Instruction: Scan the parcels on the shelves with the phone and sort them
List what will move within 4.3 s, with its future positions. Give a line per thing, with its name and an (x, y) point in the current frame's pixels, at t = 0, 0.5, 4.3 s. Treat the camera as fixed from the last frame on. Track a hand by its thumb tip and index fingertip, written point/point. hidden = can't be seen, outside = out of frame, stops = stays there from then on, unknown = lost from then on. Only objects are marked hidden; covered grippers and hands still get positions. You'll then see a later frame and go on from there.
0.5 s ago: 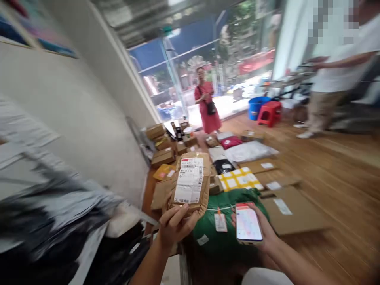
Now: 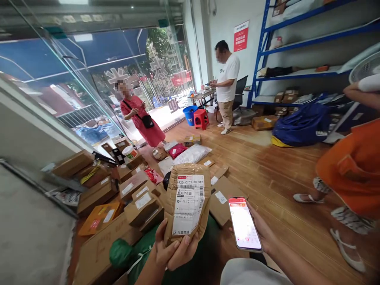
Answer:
smartphone: (244, 224) (291, 164) hidden
small brown parcel with white label: (187, 203) (250, 154) (238, 108)
left hand: (182, 232)/(190, 242) (255, 168)/(262, 173) (243, 115)/(247, 113)
right hand: (242, 204)/(235, 212) (290, 157)/(285, 159) unknown

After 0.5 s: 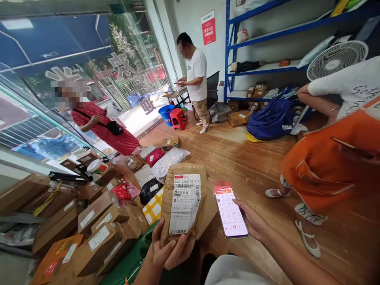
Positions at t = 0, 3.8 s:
small brown parcel with white label: (183, 202) (183, 128)
left hand: (185, 227)/(187, 241) (188, 137)/(191, 134)

